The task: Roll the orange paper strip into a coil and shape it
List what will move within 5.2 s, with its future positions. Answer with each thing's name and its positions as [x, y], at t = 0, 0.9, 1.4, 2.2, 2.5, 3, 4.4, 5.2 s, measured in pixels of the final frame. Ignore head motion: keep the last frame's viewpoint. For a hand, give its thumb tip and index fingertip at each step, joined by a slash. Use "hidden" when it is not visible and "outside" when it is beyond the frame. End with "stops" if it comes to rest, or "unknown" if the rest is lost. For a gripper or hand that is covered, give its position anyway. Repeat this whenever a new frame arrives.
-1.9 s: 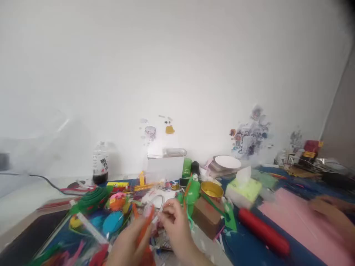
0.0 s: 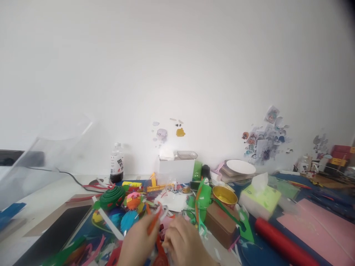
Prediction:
orange paper strip coil: [153, 225] [163, 234] [164, 230] [164, 238] [158, 244] [157, 243] [160, 245] [162, 249]
left hand: [156, 217]/[158, 224] [172, 232]/[166, 247] [171, 231]/[174, 223] [176, 225]/[173, 229] [169, 216]/[166, 233] [168, 217]/[168, 229] [170, 219]/[169, 233] [171, 222]/[174, 229]
right hand: [163, 239]/[162, 248] [179, 213]/[181, 200] [179, 213]/[182, 200] [178, 211]/[182, 202] [180, 211]/[182, 212] [173, 218]/[173, 221] [179, 218]/[176, 224] [174, 220]/[167, 226]

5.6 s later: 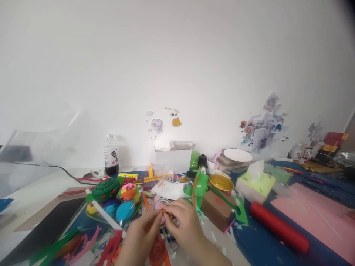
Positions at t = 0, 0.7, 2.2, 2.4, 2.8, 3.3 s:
orange paper strip coil: [157, 229] [160, 223] [153, 233] [152, 232] [150, 231] [143, 226]
left hand: [165, 214]/[168, 215] [165, 217]/[169, 218] [165, 206]/[166, 215] [166, 206]/[167, 214] [163, 202]/[156, 232] [148, 194]/[161, 203]
right hand: [169, 213]/[160, 216] [170, 214]/[161, 216] [189, 189]/[184, 186] [191, 188]/[190, 191] [182, 194]/[171, 197] [163, 220]/[153, 218]

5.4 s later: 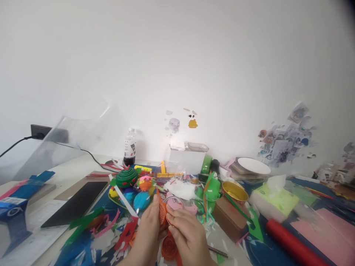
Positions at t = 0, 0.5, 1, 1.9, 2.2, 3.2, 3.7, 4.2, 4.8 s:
orange paper strip coil: [162, 214] [158, 217] [169, 216] [170, 223] [165, 228] [157, 237] hidden hidden [173, 209]
left hand: [161, 195]/[167, 205] [157, 199]/[164, 205] [166, 203]/[173, 213] [171, 198]/[179, 200] [164, 194]/[181, 195] unknown
right hand: [172, 225]/[164, 220] [162, 238]/[158, 217] [175, 220]/[173, 217] [167, 238]/[167, 210] [163, 252]/[169, 195] [156, 192]/[152, 188] [193, 231]/[187, 226] [192, 233]/[188, 220] [176, 210]/[171, 207]

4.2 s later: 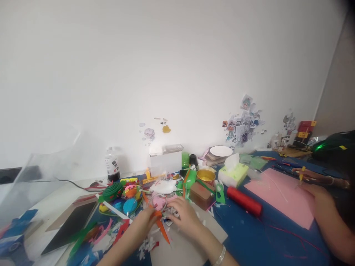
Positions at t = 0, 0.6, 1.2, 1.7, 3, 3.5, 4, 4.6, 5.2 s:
orange paper coil: [189, 211] [189, 211] [189, 211] [189, 211] hidden [186, 208] [154, 235] stops
thin white tape roll: [159, 202] [159, 202] [159, 202] [159, 202] [159, 202] [159, 202] [155, 202] [152, 199] [152, 200]
right hand: [170, 215]/[166, 207] [157, 204]/[154, 203] [158, 206]/[154, 204] [158, 208]/[154, 206] [165, 205]/[164, 198] [187, 212]/[184, 210] [156, 240]/[156, 228] [157, 203]/[155, 202] [158, 204]/[155, 201]

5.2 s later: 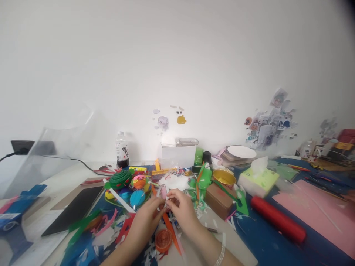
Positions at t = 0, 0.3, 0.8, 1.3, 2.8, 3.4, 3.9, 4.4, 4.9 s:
orange paper coil: [163, 240] [163, 240] [163, 240] [166, 225] [164, 205] stops
left hand: [166, 207]/[168, 208] [162, 210]/[168, 203] [152, 206]/[157, 198] [158, 202]/[161, 208] [162, 204]/[164, 206] [164, 204]/[166, 206] [163, 205]/[166, 206] [163, 204]/[168, 203] [160, 206]/[165, 195]
right hand: [169, 202]/[166, 198] [172, 201]/[166, 199] [164, 216]/[160, 212] [164, 229]/[164, 220] [168, 204]/[163, 203] [168, 206]/[162, 201] [168, 205]/[162, 202] [168, 204]/[161, 204] [168, 207]/[159, 204]

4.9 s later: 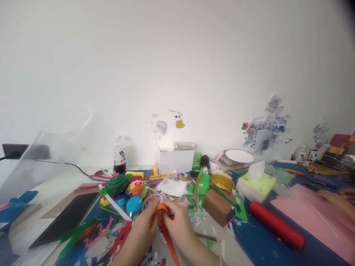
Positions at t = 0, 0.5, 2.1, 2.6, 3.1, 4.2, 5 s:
orange paper strip coil: hidden hidden hidden [160, 238] [162, 207] stops
orange paper coil: [161, 210] [163, 208] [162, 212] [143, 209] [162, 235] stops
left hand: [157, 212]/[163, 201] [159, 211]/[160, 195] [158, 214]/[162, 206] [144, 200]/[144, 196] [163, 208]/[163, 204] [161, 211]/[164, 209] [161, 212]/[163, 213]
right hand: [165, 213]/[156, 210] [167, 210]/[159, 208] [169, 213]/[160, 205] [161, 229]/[167, 235] [166, 211]/[162, 207] [166, 210]/[161, 207] [166, 212]/[160, 209]

